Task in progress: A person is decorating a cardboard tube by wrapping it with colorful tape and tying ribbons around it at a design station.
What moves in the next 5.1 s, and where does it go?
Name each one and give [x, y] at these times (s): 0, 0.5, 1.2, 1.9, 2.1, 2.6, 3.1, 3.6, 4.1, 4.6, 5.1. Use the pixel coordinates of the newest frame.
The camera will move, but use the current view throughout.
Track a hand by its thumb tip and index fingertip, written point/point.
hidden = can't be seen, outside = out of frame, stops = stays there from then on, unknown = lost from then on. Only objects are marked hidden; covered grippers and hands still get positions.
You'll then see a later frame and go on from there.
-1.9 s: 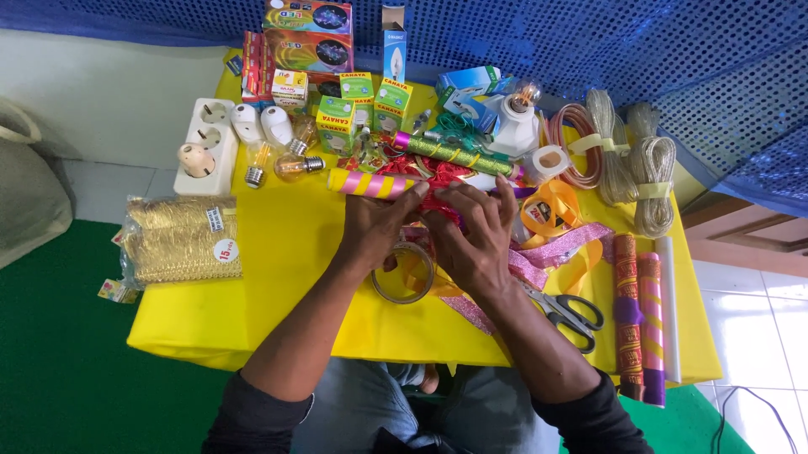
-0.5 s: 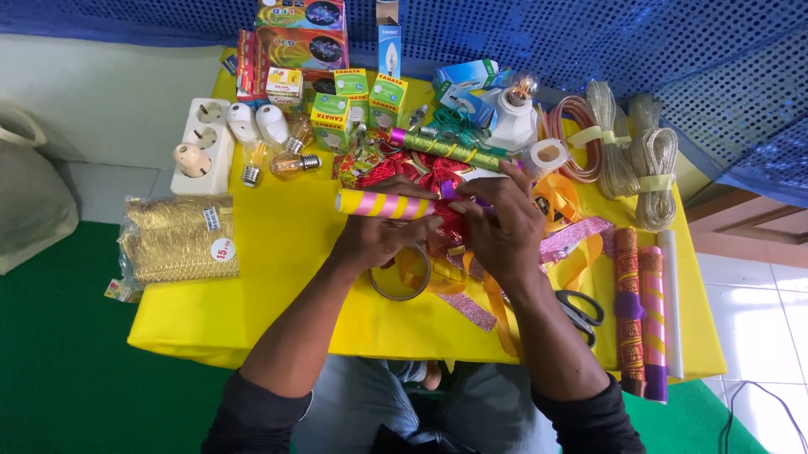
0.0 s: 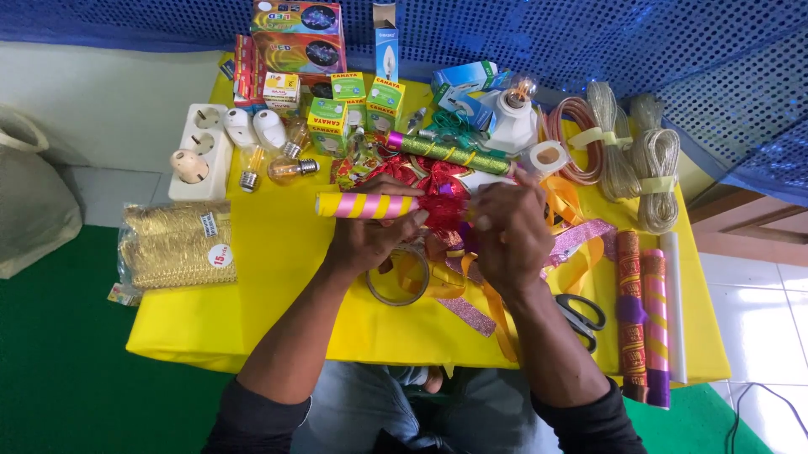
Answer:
pink and yellow striped tube with red fringe: [389, 206] [387, 207] [359, 182] [373, 158] [375, 157] [356, 151] [343, 149] [357, 151] [365, 162] [374, 170] [389, 176]
small piece of yellowish tape: hidden hidden hidden hidden hidden [447, 370] [447, 370] [447, 370] [447, 370] [459, 350] [472, 328]
left hand: [423, 219]/[422, 199] [422, 221]/[423, 202] [389, 194]/[383, 183] [388, 183]/[366, 145] [387, 183]/[371, 143] [371, 174]/[349, 130] [358, 165]/[325, 135] [368, 173]/[344, 134] [373, 175]/[350, 138] [383, 184]/[366, 150] [395, 198]/[383, 153]
right hand: [474, 221]/[473, 215] [430, 227]/[429, 206] [435, 219]/[436, 197] [430, 233]/[428, 214] [439, 222]/[432, 209] [445, 211]/[439, 205] [448, 210]/[448, 208] [473, 218]/[465, 218] [435, 351]/[442, 338] [446, 382]/[443, 373] [477, 328]/[474, 320]

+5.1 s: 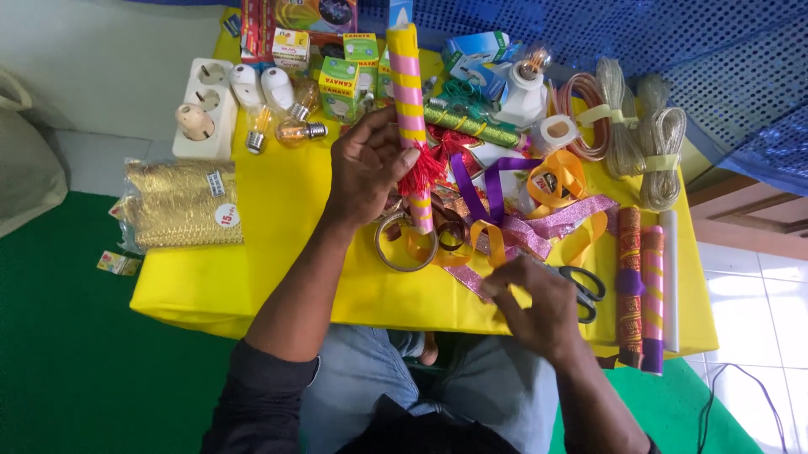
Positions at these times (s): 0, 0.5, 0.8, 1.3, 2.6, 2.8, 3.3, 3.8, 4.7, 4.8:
pink and yellow striped tube with red fringe: [412, 132] [426, 139] [438, 145] [443, 148] [434, 140] [435, 138] [401, 115] [396, 116] [414, 110] [410, 109]
small piece of yellowish tape: [484, 290] [452, 168] [456, 176] [454, 182] [448, 172] [446, 171] [420, 143] hidden hidden hidden
left hand: [416, 155]/[406, 109] [432, 162]/[422, 117] [445, 173]/[438, 124] [446, 178]/[442, 129] [435, 172]/[430, 127] [436, 172]/[430, 125] [415, 147]/[400, 108] [412, 156]/[415, 105] [438, 158]/[447, 135] [436, 159]/[440, 131]
right hand: [490, 288]/[487, 281] [464, 172]/[459, 163] [468, 173]/[467, 164] [462, 181]/[466, 172] [464, 180]/[465, 166] [459, 179]/[455, 160] [457, 182]/[450, 151] [438, 192]/[445, 140] [446, 188]/[446, 129] [445, 184]/[443, 133]

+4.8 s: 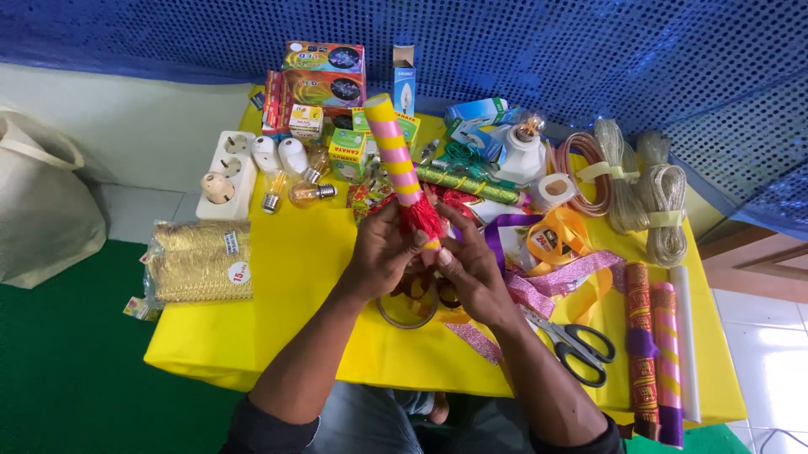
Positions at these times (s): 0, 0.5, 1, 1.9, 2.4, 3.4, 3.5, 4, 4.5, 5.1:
pink and yellow striped tube with red fringe: [405, 184] [410, 177] [383, 191] [404, 179] [421, 174] [437, 161] [437, 164] [401, 170] [346, 187] [349, 201]
dark brown satin ribbon: [446, 295] [446, 295] [446, 295] [446, 295] [446, 295] [446, 295] [446, 295] [446, 295] [450, 284] [442, 257]
left hand: [428, 231]/[433, 203] [388, 204]/[400, 173] [398, 216]/[379, 182] [393, 212]/[403, 183] [444, 250]/[449, 247] [440, 229]/[438, 224] [441, 231]/[439, 227] [438, 237]/[438, 227] [415, 223]/[414, 206] [423, 227]/[420, 212]
right hand: [440, 251]/[438, 203] [445, 252]/[443, 204] [434, 258]/[434, 210] [445, 256]/[444, 207] [450, 254]/[451, 197] [439, 251]/[449, 202] [440, 251]/[451, 202] [449, 245]/[451, 207] [452, 242]/[447, 230] [442, 249]/[437, 236]

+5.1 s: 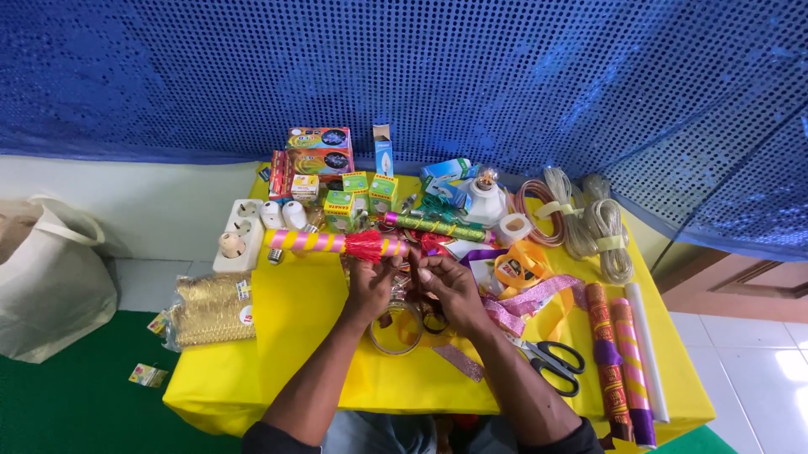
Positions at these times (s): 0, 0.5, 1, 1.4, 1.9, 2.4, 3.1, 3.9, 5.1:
pink and yellow striped tube with red fringe: [341, 242] [348, 255] [354, 253] [353, 248] [349, 231] [360, 231] [371, 263] [356, 275] [367, 292]
dark brown satin ribbon: [419, 282] [421, 282] [422, 276] [421, 284] [414, 293] [431, 307] [465, 302] [443, 346] [429, 353]
left hand: [402, 260]/[399, 248] [408, 262]/[404, 253] [408, 265]/[398, 254] [400, 264]/[388, 253] [397, 251]/[397, 246] [399, 243]/[401, 248] [416, 331]/[418, 314] [420, 321]/[409, 304] [424, 327]/[430, 336]
right hand: [417, 274]/[413, 266] [421, 273]/[420, 276] [421, 274]/[422, 276] [425, 278]/[424, 269] [426, 288]/[419, 279] [445, 309]/[439, 302] [488, 270]/[485, 286] [455, 315]/[454, 300] [421, 352]/[428, 324]

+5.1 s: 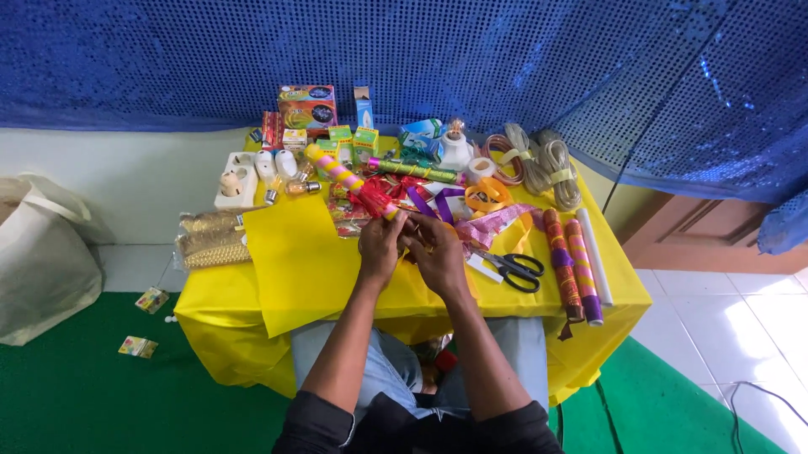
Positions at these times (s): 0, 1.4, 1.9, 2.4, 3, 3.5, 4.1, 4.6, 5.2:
pink and yellow striped tube with red fringe: [357, 187] [349, 205] [358, 202] [369, 211] [364, 212] [371, 207] [363, 203] [374, 201] [361, 198]
dark brown satin ribbon: [412, 232] [412, 239] [419, 232] [427, 232] [421, 236] [428, 238] [430, 241] [429, 242] [422, 242]
left hand: [407, 211]/[412, 226] [411, 213]/[407, 207] [413, 211]/[409, 211] [421, 218]/[416, 211] [418, 214]/[416, 211] [421, 219]/[413, 212] [412, 225]/[406, 220] [422, 234]/[417, 225] [412, 229]/[414, 226]
right hand: [405, 237]/[409, 214] [419, 229]/[414, 230] [420, 239]/[417, 235] [423, 235]/[419, 232] [417, 252]/[414, 251] [442, 231]/[437, 226] [449, 238]/[444, 233] [452, 225]/[438, 223] [453, 230]/[421, 247]

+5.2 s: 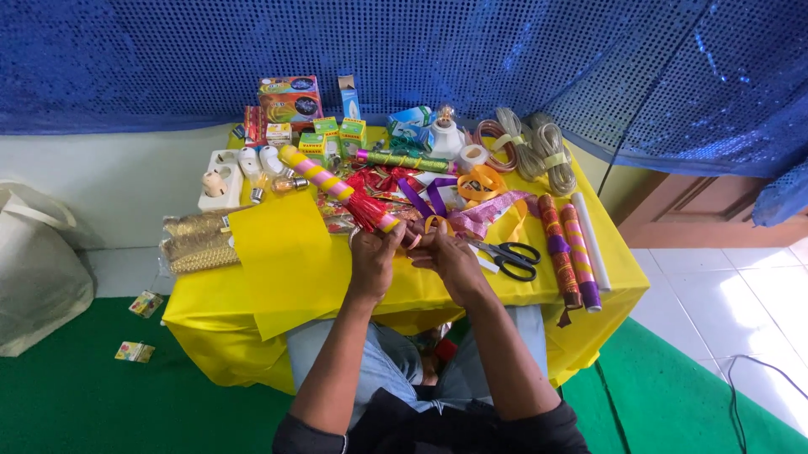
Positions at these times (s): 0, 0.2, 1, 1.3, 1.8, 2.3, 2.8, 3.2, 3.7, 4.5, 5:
pink and yellow striped tube with red fringe: [348, 195] [353, 194] [310, 173] [326, 167] [335, 167] [340, 174] [329, 199] [343, 210] [352, 210] [351, 205] [353, 200]
dark brown satin ribbon: [414, 237] [419, 234] [428, 215] [438, 231] [447, 218] [425, 245] [410, 244] [411, 237] [414, 238] [421, 228] [420, 227]
left hand: [403, 226]/[404, 222] [411, 232]/[413, 229] [367, 210]/[366, 209] [380, 217]/[378, 214] [385, 216]/[382, 214] [396, 219]/[399, 214] [392, 209]/[389, 202] [402, 206]/[389, 196] [407, 204]/[401, 202] [412, 213]/[394, 203] [407, 216]/[397, 206]
right hand: [446, 223]/[413, 242] [441, 221]/[413, 225] [480, 180]/[473, 187] [454, 205]/[477, 181] [513, 175]/[563, 164] [427, 220]/[414, 214] [407, 221]/[406, 221] [408, 228]/[403, 222] [417, 231]/[413, 226] [428, 217]/[422, 214] [436, 211]/[432, 208]

